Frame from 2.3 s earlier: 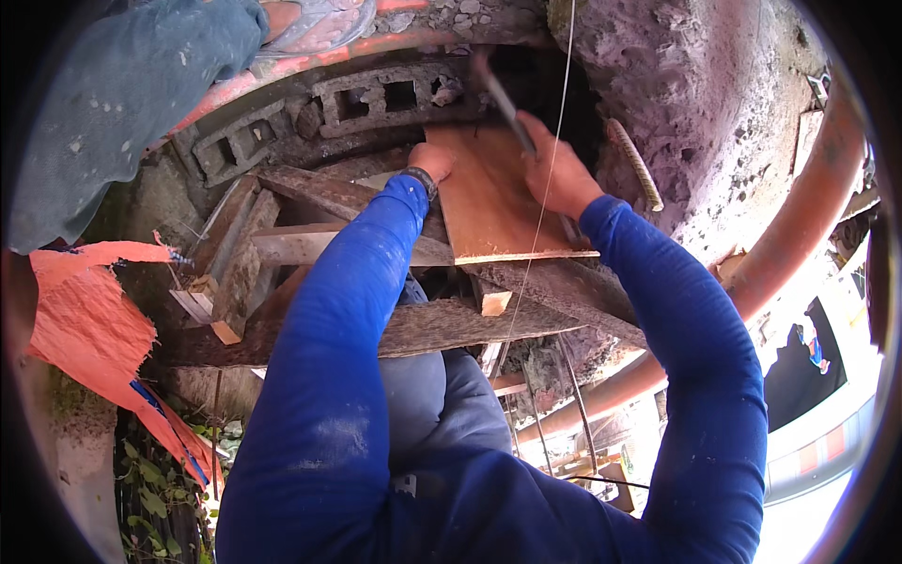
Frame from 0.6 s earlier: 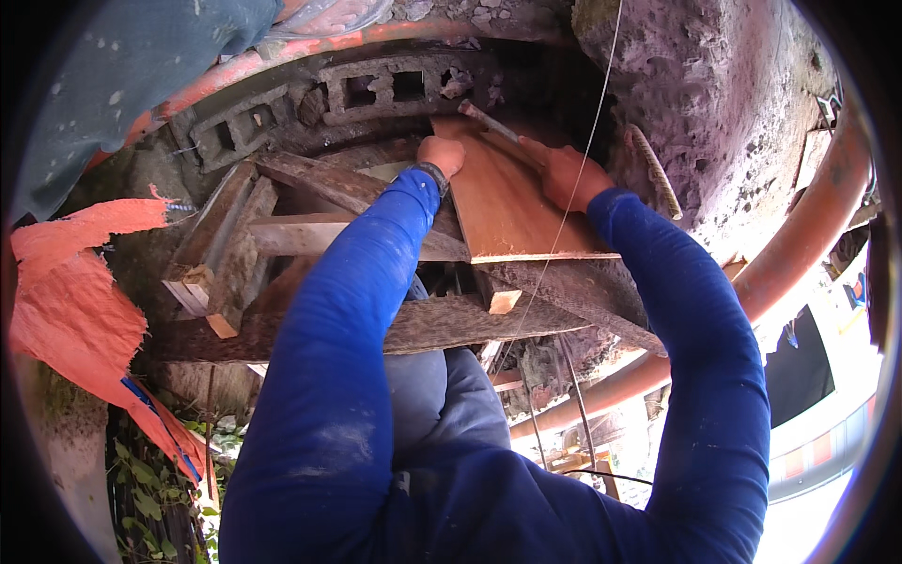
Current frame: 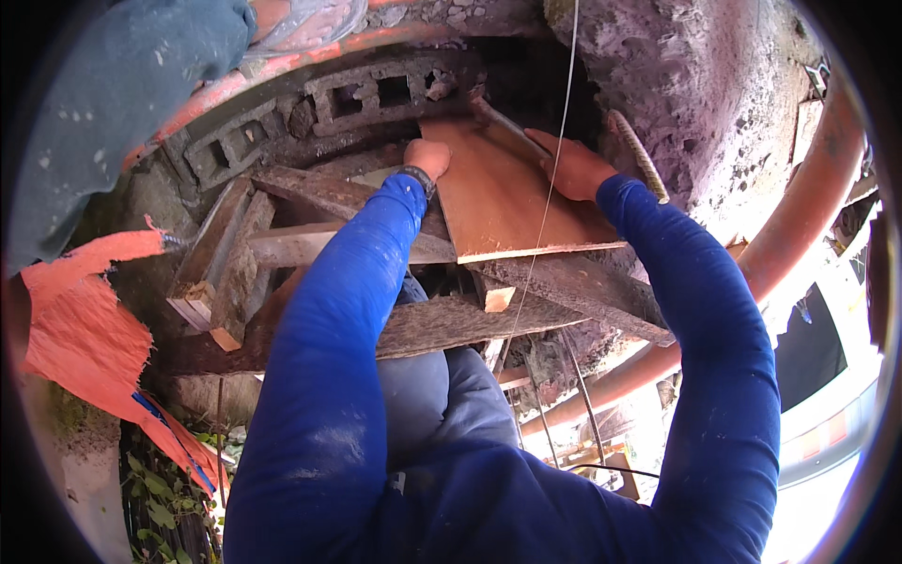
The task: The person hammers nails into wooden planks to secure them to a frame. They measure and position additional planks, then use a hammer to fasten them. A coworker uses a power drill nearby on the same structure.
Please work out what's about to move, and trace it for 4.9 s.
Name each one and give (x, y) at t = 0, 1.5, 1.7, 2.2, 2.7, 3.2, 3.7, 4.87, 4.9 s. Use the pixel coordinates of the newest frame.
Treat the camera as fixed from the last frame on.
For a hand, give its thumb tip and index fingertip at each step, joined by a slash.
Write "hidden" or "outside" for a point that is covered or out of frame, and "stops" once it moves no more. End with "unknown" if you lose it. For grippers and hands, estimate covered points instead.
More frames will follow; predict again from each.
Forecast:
claw hammer with metal handle: (524, 137) (619, 217) (657, 269) (706, 373) (728, 448) (607, 459) (580, 409) (569, 416) (569, 414)
left hand: (446, 147)/(442, 152) (480, 218)/(481, 188) (477, 246)/(494, 207) (456, 218)/(482, 191) (419, 186)/(440, 138) (389, 354)/(396, 322) (560, 471)/(562, 463) (600, 364)/(603, 355) (598, 365)/(599, 355)
right hand: (542, 157)/(527, 128) (644, 287)/(636, 224) (665, 338)/(675, 277) (677, 428)/(710, 391) (672, 484)/(690, 465) (592, 454)/(591, 456) (570, 408)/(567, 408) stops

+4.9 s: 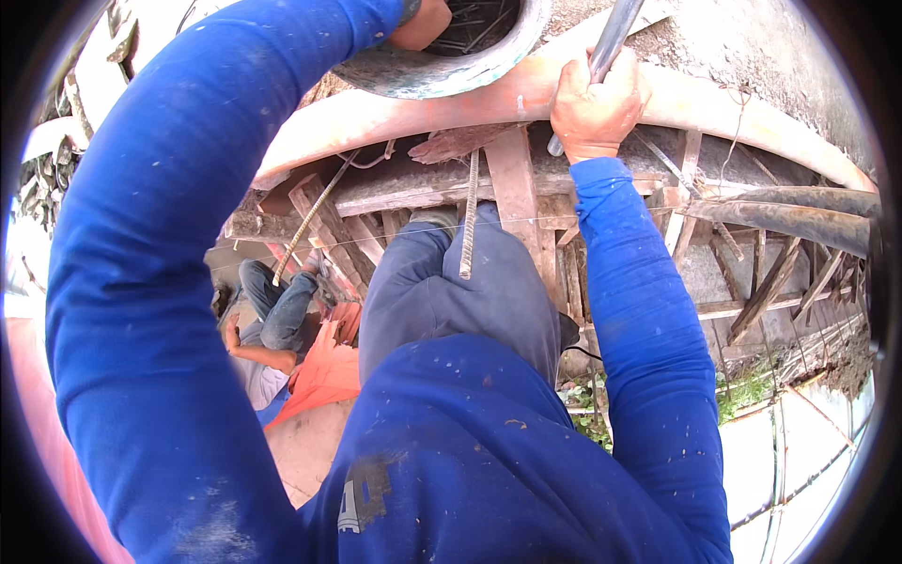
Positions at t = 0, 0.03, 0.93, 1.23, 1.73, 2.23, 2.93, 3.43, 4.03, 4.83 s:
claw hammer with metal handle: (612, 39) (605, 40) (603, 35) (610, 33) (611, 19) (610, 12) (616, 11) (621, 15) (621, 17) (620, 7)
left hand: (396, 40)/(385, 38) (402, 42)/(392, 42) (386, 49)/(376, 51) (370, 40)/(375, 30) (392, 49)/(393, 39) (441, 64)/(454, 50) (392, 56)/(404, 50) (395, 53)/(384, 51) (422, 56)/(423, 53) (367, 58)/(389, 40)

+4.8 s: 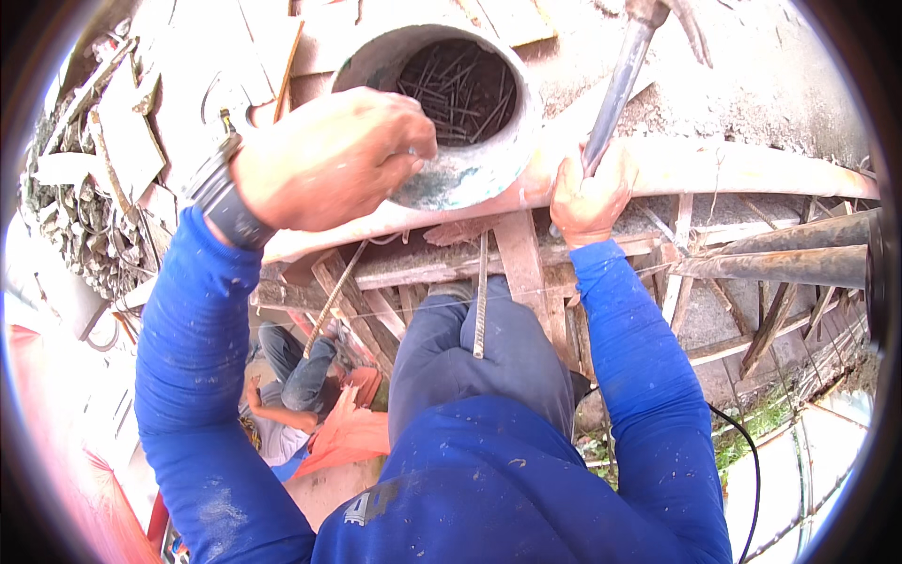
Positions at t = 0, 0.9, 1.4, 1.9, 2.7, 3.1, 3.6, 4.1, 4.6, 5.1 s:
claw hammer with metal handle: (616, 96) (603, 91) (593, 84) (588, 40) stops
yellow and black tape measure: (228, 138) (228, 138) (233, 124) (292, 332) (351, 443) (312, 436) (235, 98) outside outside outside
left hand: (399, 165)/(417, 148) (330, 71)/(334, 57) (242, 138)/(219, 115) (313, 364)/(289, 297) (357, 438)/(363, 434) (311, 420)/(323, 422) (233, 36)/(250, 55) outside outside outside
right hand: (571, 153)/(588, 144) (566, 151)/(583, 150) (573, 135)/(591, 129) (510, 93)/(521, 58) outside (631, 26)/(626, 28) (612, 123)/(618, 124) (609, 132)/(617, 132) stops

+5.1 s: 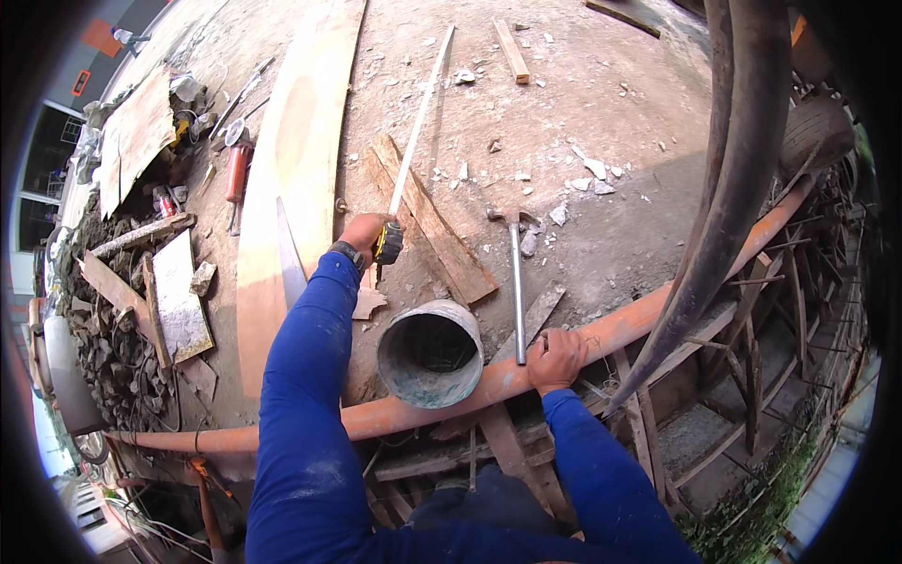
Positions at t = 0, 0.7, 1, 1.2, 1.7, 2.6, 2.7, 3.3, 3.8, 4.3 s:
yellow and black tape measure: (388, 243) (320, 348) (348, 276) (353, 277) (333, 330) (329, 338) (325, 351) (300, 446) (320, 375) hidden
left hand: (390, 215)/(400, 226) (325, 312)/(332, 327) (353, 247)/(362, 258) (358, 247)/(366, 259) (338, 301)/(344, 313) (335, 306)/(341, 320) (332, 320)/(337, 335) (307, 414)/(312, 431) (312, 335)/(318, 343) (393, 195)/(390, 190)

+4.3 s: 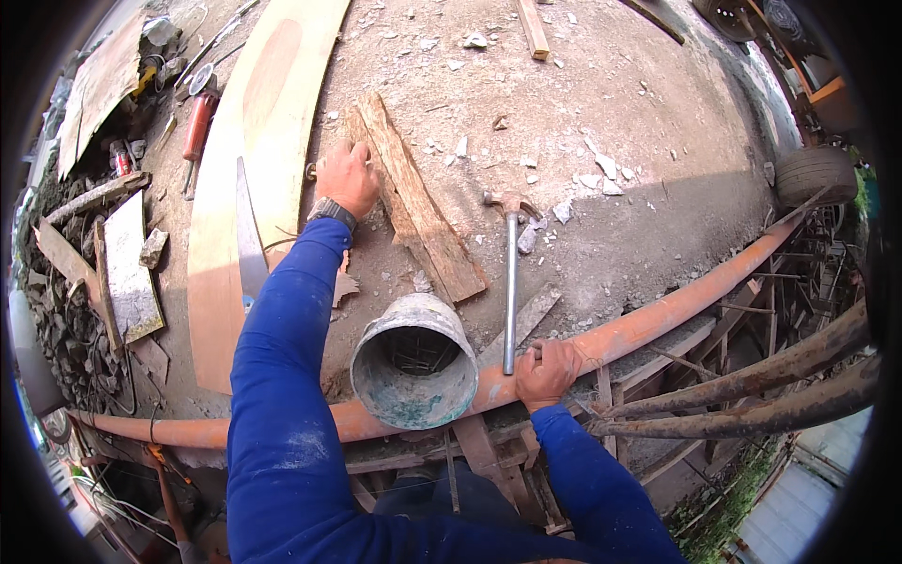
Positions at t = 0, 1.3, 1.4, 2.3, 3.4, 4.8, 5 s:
claw hammer with metal handle: (512, 279) (512, 279) (508, 273) (289, 553) (267, 502) hidden hidden
small metal nail: hidden (197, 395) (202, 494) hidden (308, 469) hidden hidden
left hand: (369, 166)/(366, 159) (199, 402)/(197, 402) (207, 498)/(205, 488) (331, 524)/(330, 521) (309, 468)/(308, 467) stops
right hand: (531, 353)/(536, 347) (527, 319)/(537, 322) (511, 286)/(511, 292) (312, 546)/(314, 531) (280, 509)/(269, 495) (281, 470)/(276, 469) (283, 474)/(278, 472)

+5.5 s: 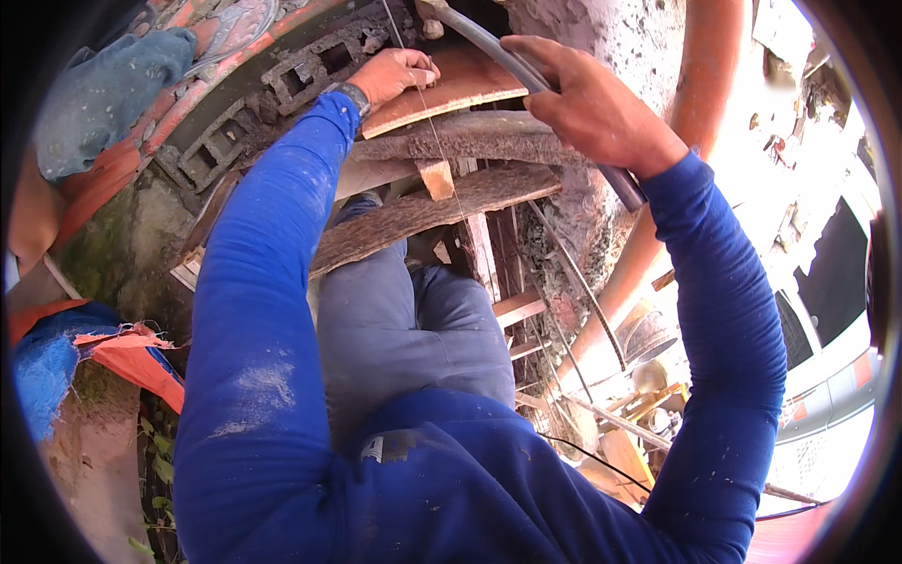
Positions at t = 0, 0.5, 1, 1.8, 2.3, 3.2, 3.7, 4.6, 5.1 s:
claw hammer with metal handle: (519, 70) (503, 49) (499, 62) (488, 55) (496, 4) (481, 48) (473, 47) (488, 24) (485, 68)
small metal nail: (430, 68) (436, 80) (443, 79) (428, 80) (435, 79) (448, 79) (432, 68) (452, 78) (438, 70)
left hand: (434, 79)/(435, 79) (439, 81)/(438, 83) (442, 84)/(438, 85) (423, 84)/(426, 85) (400, 95)/(402, 87) (446, 85)/(446, 86) (425, 79)/(437, 74) (439, 94)/(461, 84) (425, 85)/(446, 70)
right hand: (538, 94)/(508, 32) (538, 86)/(511, 29) (531, 113)/(509, 53) (533, 105)/(506, 44) (533, 56)/outside (520, 87)/(499, 38) (522, 92)/(493, 40) (521, 76)/(496, 31) (522, 94)/(494, 52)

